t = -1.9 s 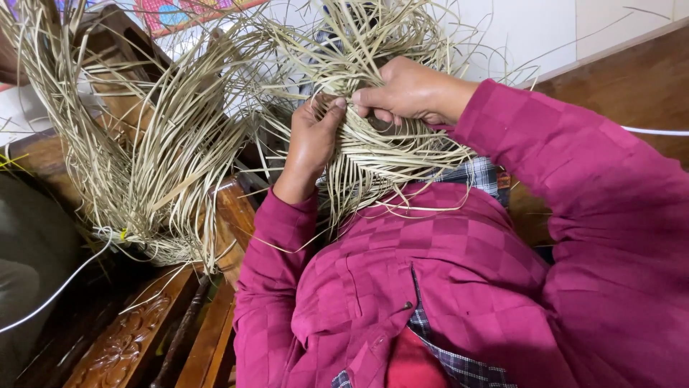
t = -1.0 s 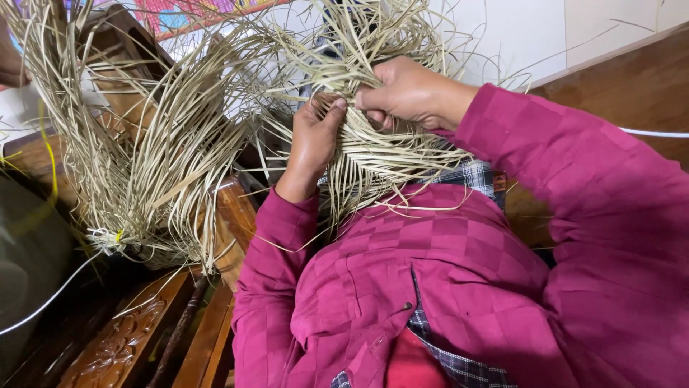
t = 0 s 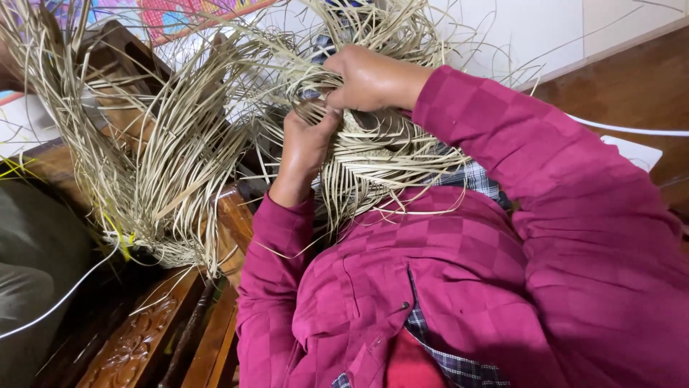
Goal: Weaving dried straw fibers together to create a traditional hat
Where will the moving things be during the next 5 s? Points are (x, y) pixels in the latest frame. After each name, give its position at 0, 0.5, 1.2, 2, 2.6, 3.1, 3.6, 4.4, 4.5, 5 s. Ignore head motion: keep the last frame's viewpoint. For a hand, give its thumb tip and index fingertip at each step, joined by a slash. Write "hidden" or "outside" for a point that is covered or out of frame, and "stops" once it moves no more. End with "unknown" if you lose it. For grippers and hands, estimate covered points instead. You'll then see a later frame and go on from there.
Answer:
left hand: (339, 108)/(339, 112) (342, 107)/(346, 102) (336, 117)/(340, 124) (338, 106)/(334, 95) (344, 106)/(339, 98) (342, 104)/(332, 109) (264, 74)/(264, 81) (330, 113)/(331, 112) (337, 106)/(334, 108) (341, 102)/(338, 110)
right hand: (330, 104)/(340, 93) (342, 102)/(352, 95) (338, 109)/(332, 98) (337, 99)/(342, 107) (372, 108)/(370, 102) (647, 37)/(666, 23) (357, 150)/(346, 130) (367, 151)/(354, 133) (366, 153)/(355, 135) (369, 112)/(356, 103)

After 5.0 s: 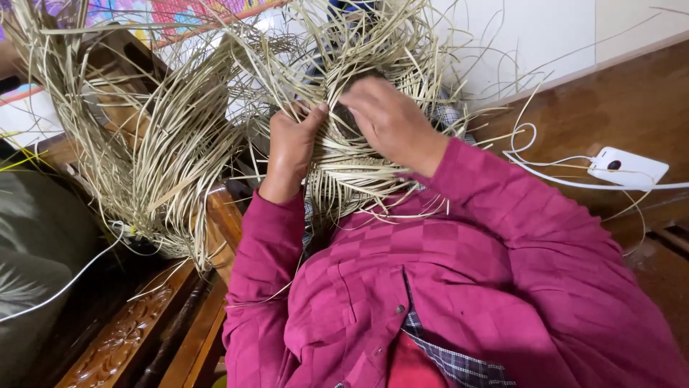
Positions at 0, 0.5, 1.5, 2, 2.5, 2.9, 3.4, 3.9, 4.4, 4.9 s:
left hand: (327, 106)/(324, 114) (324, 103)/(325, 109) (328, 100)/(324, 103) (322, 105)/(323, 101) (320, 101)/(322, 91) (318, 101)/(317, 113) (310, 114)/(311, 128) (315, 154)/(315, 158) (308, 155)/(311, 156) (312, 144)/(314, 149)
right hand: (353, 116)/(342, 107) (334, 89)/(338, 96) (344, 150)/(357, 144) (322, 107)/(317, 99) (323, 108)/(325, 108) (294, 165)/(278, 158) (297, 220)/(299, 216) (300, 227)/(305, 222) (300, 236)/(305, 230) (299, 237)/(301, 233)

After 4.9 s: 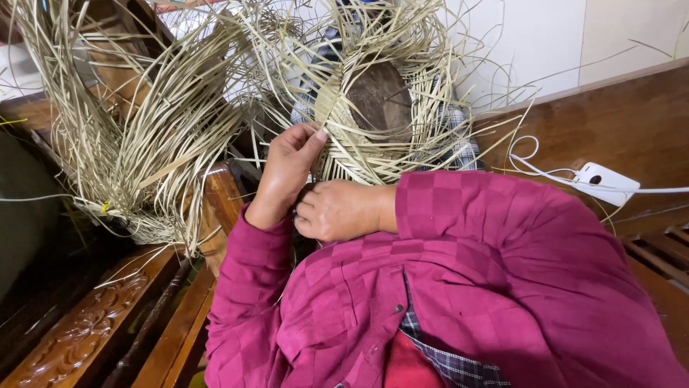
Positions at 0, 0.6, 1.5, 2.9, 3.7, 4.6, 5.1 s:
right hand: (304, 225)/(306, 221) (316, 219)/(321, 219) (330, 171)/(316, 174) (338, 154)/(339, 155) (342, 146)/(350, 157) (312, 116)/(317, 117) (337, 144)/(341, 138)

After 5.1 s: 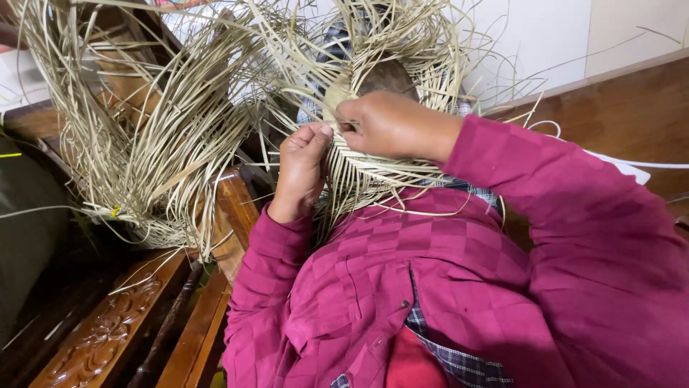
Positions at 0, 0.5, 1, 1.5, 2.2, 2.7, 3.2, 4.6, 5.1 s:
partly woven straw hat: (377, 119) (379, 119) (376, 122) (375, 122) (376, 117) (382, 117) (378, 117) (391, 123) (389, 118)
left hand: (329, 122)/(334, 125) (327, 123)/(328, 130) (330, 121)/(331, 132) (331, 122)/(327, 136) (332, 117)/(329, 130) (331, 116)/(331, 123) (336, 109)/(332, 124) (358, 110)/(353, 119) (359, 108)/(360, 107)
right hand: (345, 147)/(349, 140) (355, 131)/(360, 138) (345, 128)/(348, 138) (319, 108)/(326, 112) (347, 129)/(352, 129) (358, 129)/(340, 126) (356, 132)/(369, 125) (322, 102)/(326, 101) (328, 103)/(331, 97)

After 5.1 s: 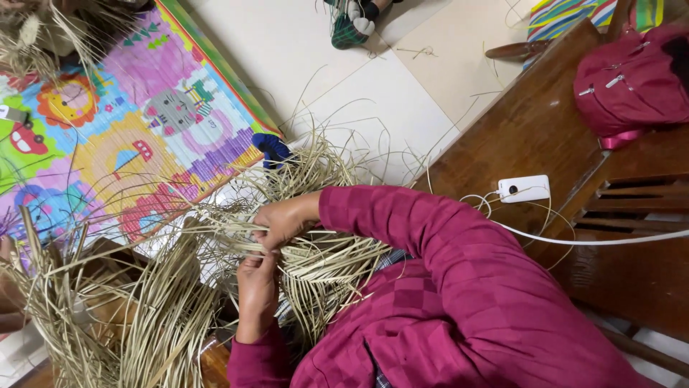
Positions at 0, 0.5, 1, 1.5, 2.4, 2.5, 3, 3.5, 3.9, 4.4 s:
left hand: (279, 239)/(279, 238) (272, 246)/(276, 240) (274, 241)/(278, 231) (276, 238)/(282, 247) (271, 238)/(270, 256) (273, 237)/(275, 253) (271, 238)/(274, 249) (272, 239)/(274, 253) (269, 237)/(271, 251) (273, 233)/(275, 246)
right hand: (265, 246)/(267, 241) (280, 252)/(285, 249) (281, 250)/(290, 254) (281, 249)/(292, 246) (280, 245)/(286, 244) (281, 245)/(287, 243) (287, 247)/(296, 247) (290, 247)/(295, 249) (284, 248)/(290, 249) (283, 245)/(289, 247)

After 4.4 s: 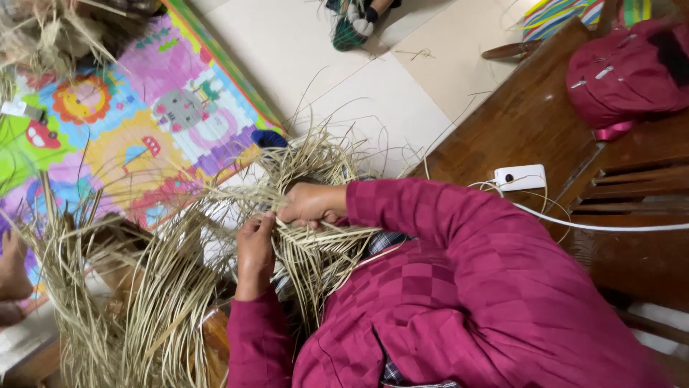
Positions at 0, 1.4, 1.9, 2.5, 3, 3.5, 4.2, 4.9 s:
left hand: (274, 205)/(277, 217) (274, 195)/(284, 204) (275, 212)/(278, 207) (275, 199)/(281, 207) (269, 206)/(276, 218) (275, 206)/(277, 208) (278, 206)/(281, 213) (279, 206)/(285, 218)
right hand: (283, 215)/(289, 217) (288, 218)/(294, 216) (273, 210)/(279, 217) (284, 215)/(292, 214) (288, 206)/(298, 208) (294, 207)/(300, 211) (276, 211)/(276, 209) (268, 213)/(267, 210)

